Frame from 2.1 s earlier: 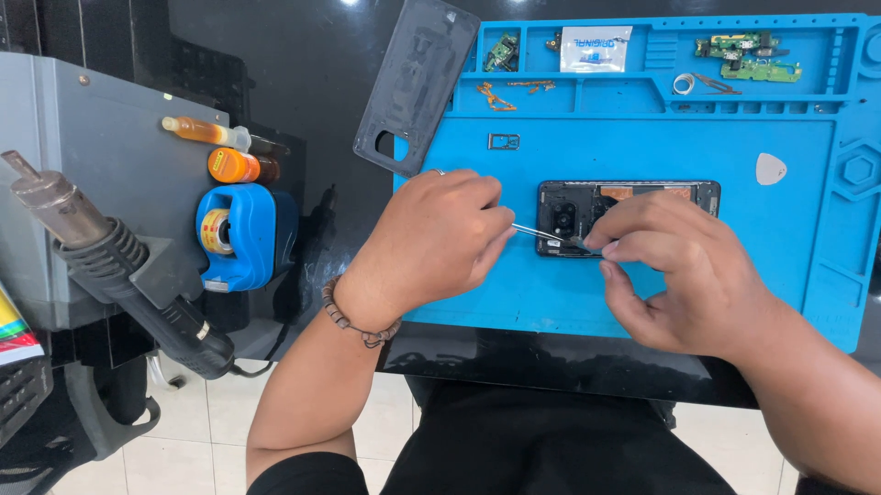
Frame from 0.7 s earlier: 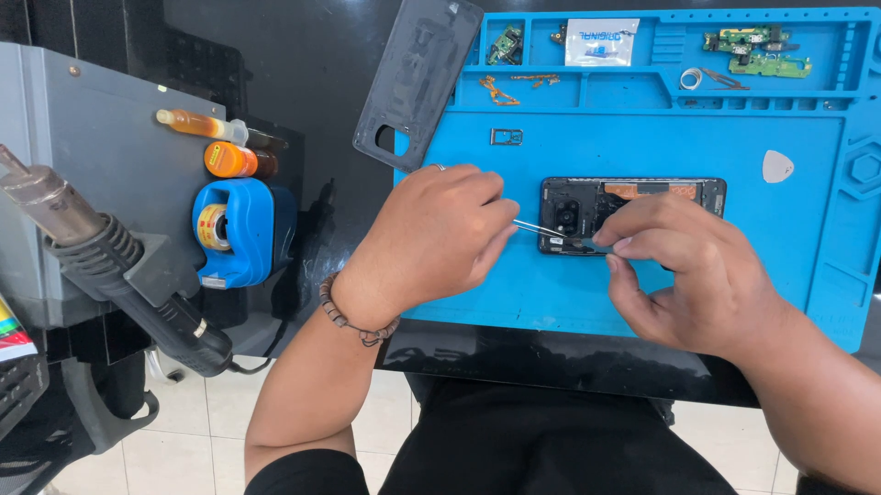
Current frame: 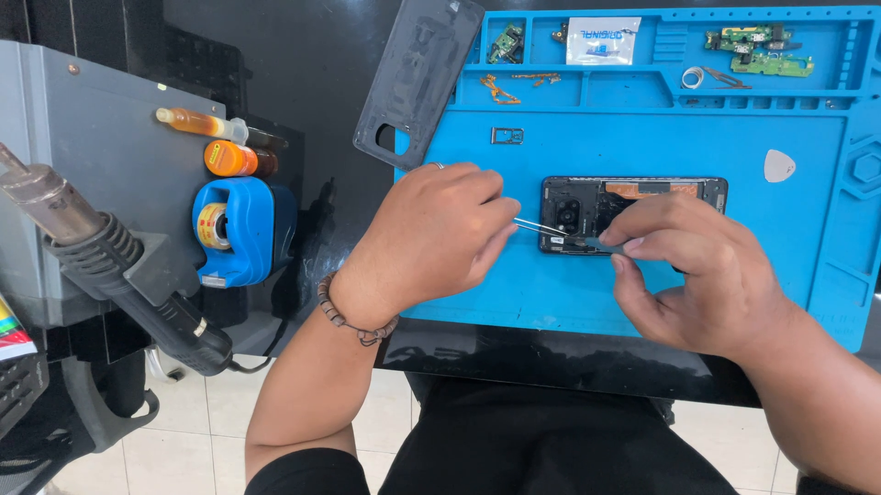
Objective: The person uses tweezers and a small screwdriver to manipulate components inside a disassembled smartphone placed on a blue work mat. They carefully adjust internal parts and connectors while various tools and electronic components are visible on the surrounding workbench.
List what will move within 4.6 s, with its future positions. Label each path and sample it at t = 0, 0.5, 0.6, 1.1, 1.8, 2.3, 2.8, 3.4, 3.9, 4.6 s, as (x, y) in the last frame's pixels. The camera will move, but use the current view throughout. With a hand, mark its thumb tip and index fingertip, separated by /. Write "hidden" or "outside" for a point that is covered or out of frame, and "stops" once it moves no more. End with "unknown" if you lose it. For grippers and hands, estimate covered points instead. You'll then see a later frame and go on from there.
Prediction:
silver metal tweezers: (534, 226) (513, 201) (500, 187) (467, 133) (472, 134) (479, 135) (481, 137) (481, 138) (503, 180) (499, 177)
small gray screwdriver: (613, 247) (618, 240) (619, 234) (574, 144) (568, 145) (566, 146) (576, 141) (609, 150) (620, 177) (605, 165)
left hand: (513, 225)/(490, 229) (492, 202)/(468, 207) (481, 189)/(456, 197) (454, 143)/(441, 127) (458, 144)/(446, 131) (461, 138)/(439, 153) (463, 141)/(439, 157) (466, 144)/(453, 146) (487, 187)/(480, 180) (483, 181)/(467, 181)
right hand: (617, 258)/(635, 247) (616, 248)/(634, 255) (616, 240)/(650, 250) (572, 156)/(591, 142) (563, 156)/(577, 144) (561, 158)/(575, 143) (570, 153)/(592, 135) (602, 166)/(636, 148) (599, 184)/(625, 164) (595, 176)/(617, 139)

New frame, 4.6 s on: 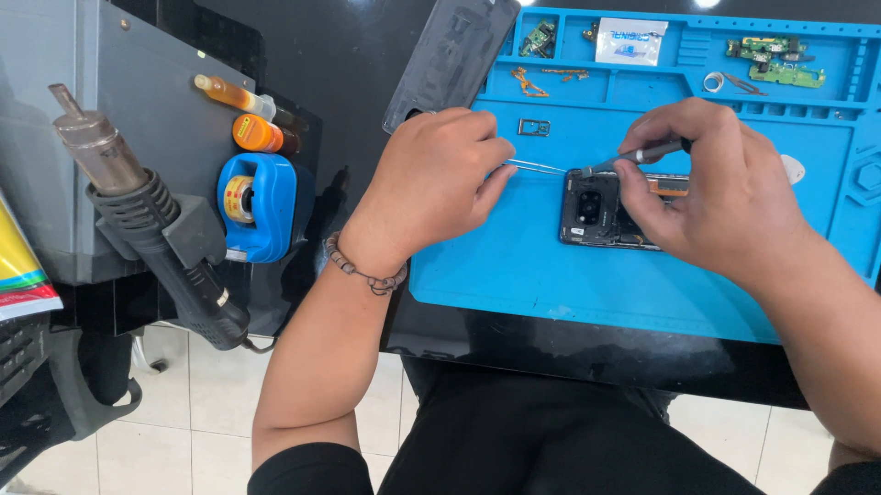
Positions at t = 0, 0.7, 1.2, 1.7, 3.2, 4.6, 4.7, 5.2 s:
small gray screwdriver: (633, 157) (609, 163) (597, 166) hidden (603, 169) (615, 165) stops
left hand: (511, 168)/(495, 168) (517, 170)/(496, 170) (517, 170)/(512, 150) (519, 167)/(504, 168) (521, 166)/(506, 172) stops
right hand: (622, 168)/(647, 131) (596, 177)/(624, 152) (606, 179)/(620, 161) (594, 162)/(631, 156) (622, 177)/(619, 163) (593, 161)/(630, 157) (599, 167)/(627, 151) (589, 181)/(620, 143)

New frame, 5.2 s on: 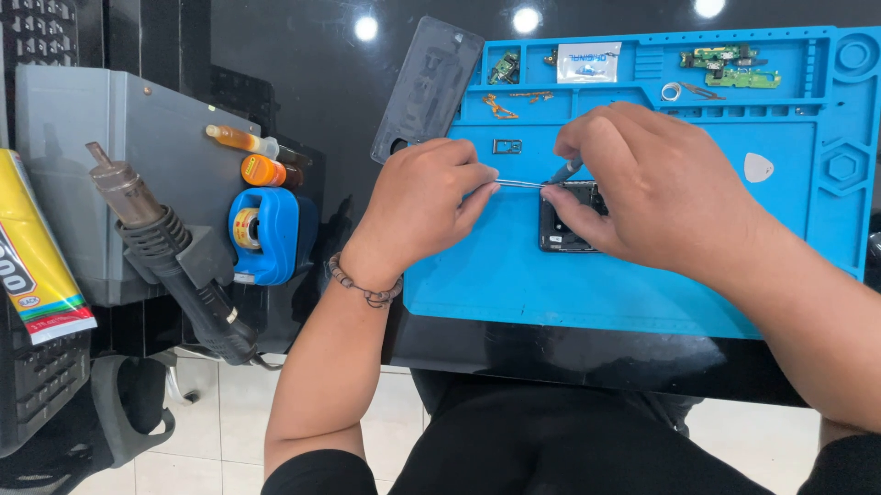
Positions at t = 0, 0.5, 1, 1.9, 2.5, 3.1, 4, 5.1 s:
small gray screwdriver: (570, 168) (577, 163) (583, 162) (581, 163) (576, 164) (575, 164) (576, 164) (582, 144)
left hand: (496, 184)/(488, 186) (496, 184)/(488, 184) (495, 185)/(490, 182) (495, 185)/(489, 183) (495, 185)/(489, 185) (497, 184)/(486, 189) (498, 188)/(493, 184) (505, 187)/(505, 178)
right hand: (551, 190)/(572, 153) (563, 174)/(563, 130) (541, 187)/(585, 145) (549, 176)/(577, 147) (541, 194)/(574, 144) (552, 192)/(567, 144) (541, 187)/(574, 138) (575, 162)/(576, 134)

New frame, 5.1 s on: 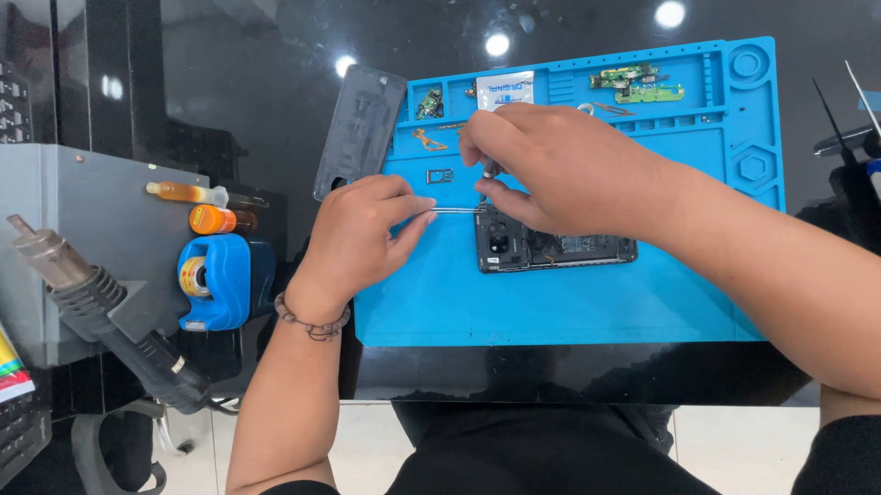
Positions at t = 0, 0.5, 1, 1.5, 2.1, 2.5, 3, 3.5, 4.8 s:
small gray screwdriver: (490, 170) (494, 168) (488, 172) (485, 178) (486, 178) (489, 179) (478, 188) stops
right hand: (487, 188)/(482, 162) (473, 184)/(482, 155) (478, 202)/(478, 159) (496, 190)/(481, 175) (487, 185)/(485, 177) (471, 194)/(485, 170) (459, 212)/(470, 177) (483, 191)/(480, 191) (478, 197)/(480, 190)

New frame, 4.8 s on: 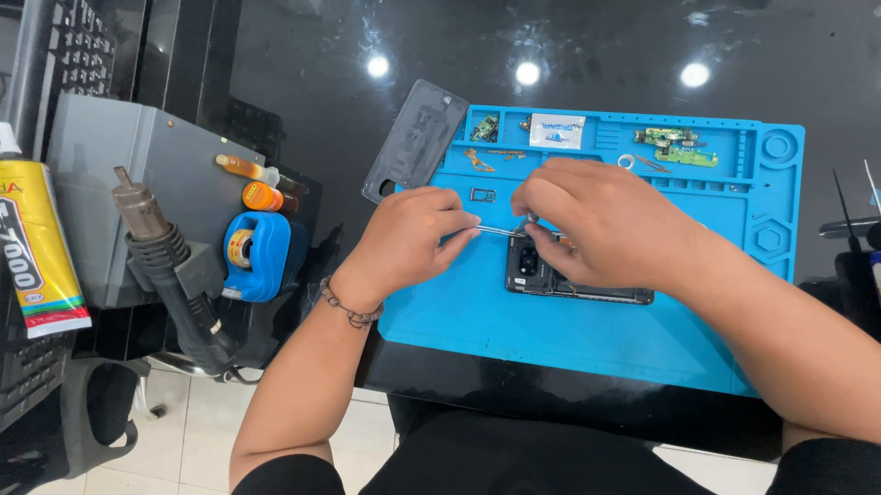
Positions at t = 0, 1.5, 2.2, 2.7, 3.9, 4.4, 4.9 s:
right hand: (527, 224)/(533, 218) (533, 226)/(530, 220) (534, 231)/(526, 218) (518, 231)/(528, 225) (516, 229)/(544, 221) (509, 234)/(540, 213) (522, 243)/(523, 213)

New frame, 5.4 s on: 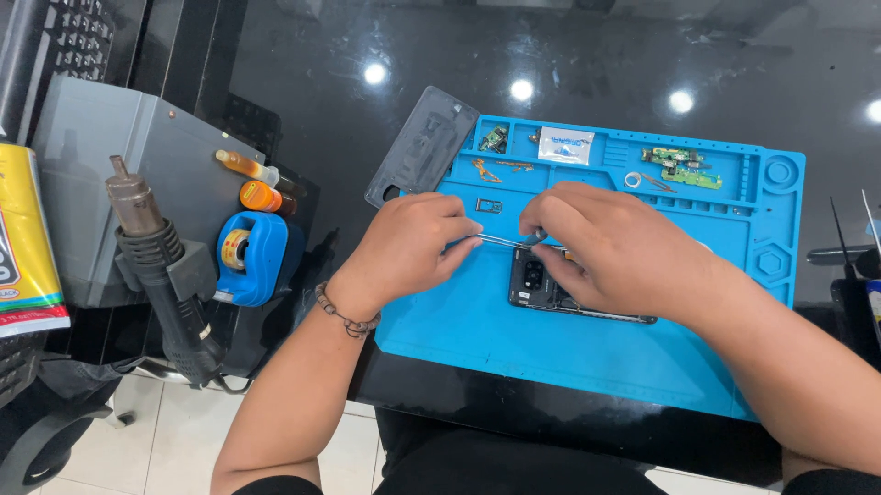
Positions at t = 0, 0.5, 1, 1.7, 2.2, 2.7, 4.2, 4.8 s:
right hand: (542, 248)/(533, 233) (546, 245)/(537, 230) (527, 239)/(539, 221) (536, 241)/(537, 226) (524, 239)/(549, 218) (561, 246)/(535, 236) (521, 251)/(545, 217) (535, 259)/(538, 227)

